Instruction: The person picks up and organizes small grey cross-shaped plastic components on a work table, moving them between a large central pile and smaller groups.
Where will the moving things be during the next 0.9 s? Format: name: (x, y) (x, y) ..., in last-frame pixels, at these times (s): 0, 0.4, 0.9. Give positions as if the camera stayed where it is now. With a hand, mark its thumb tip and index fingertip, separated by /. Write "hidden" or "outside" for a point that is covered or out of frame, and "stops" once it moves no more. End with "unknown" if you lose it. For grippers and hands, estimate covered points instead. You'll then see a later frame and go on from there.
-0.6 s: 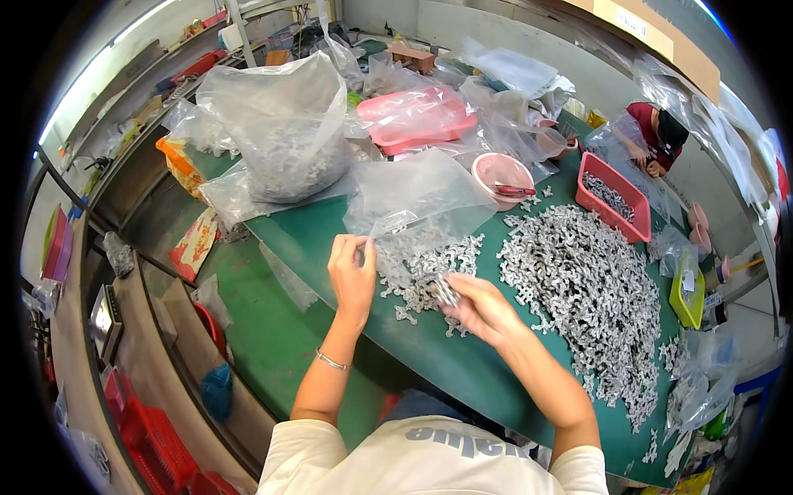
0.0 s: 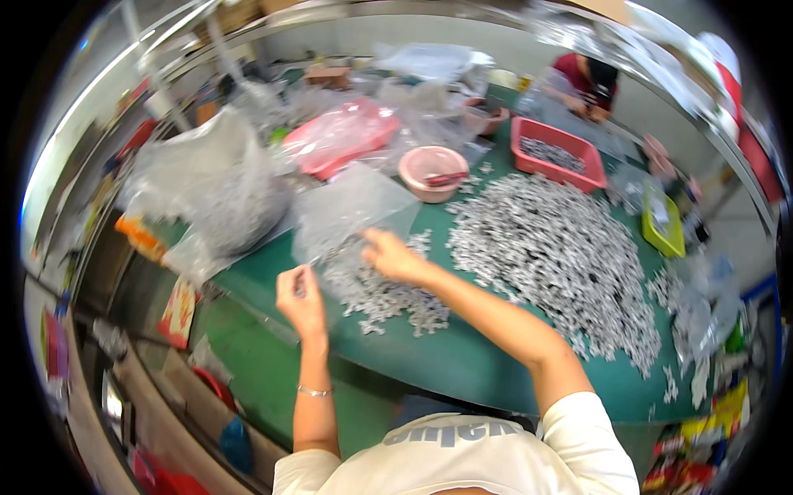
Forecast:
small clear plastic bag: (352, 213) (371, 234) (371, 234)
small dark grey plastic piece: (300, 287) (344, 310) hidden
left hand: (308, 271)/(306, 271) (358, 297)/(353, 284) outside
right hand: (366, 254)/(363, 241) (564, 281)/(576, 264) (555, 252)/(570, 233)

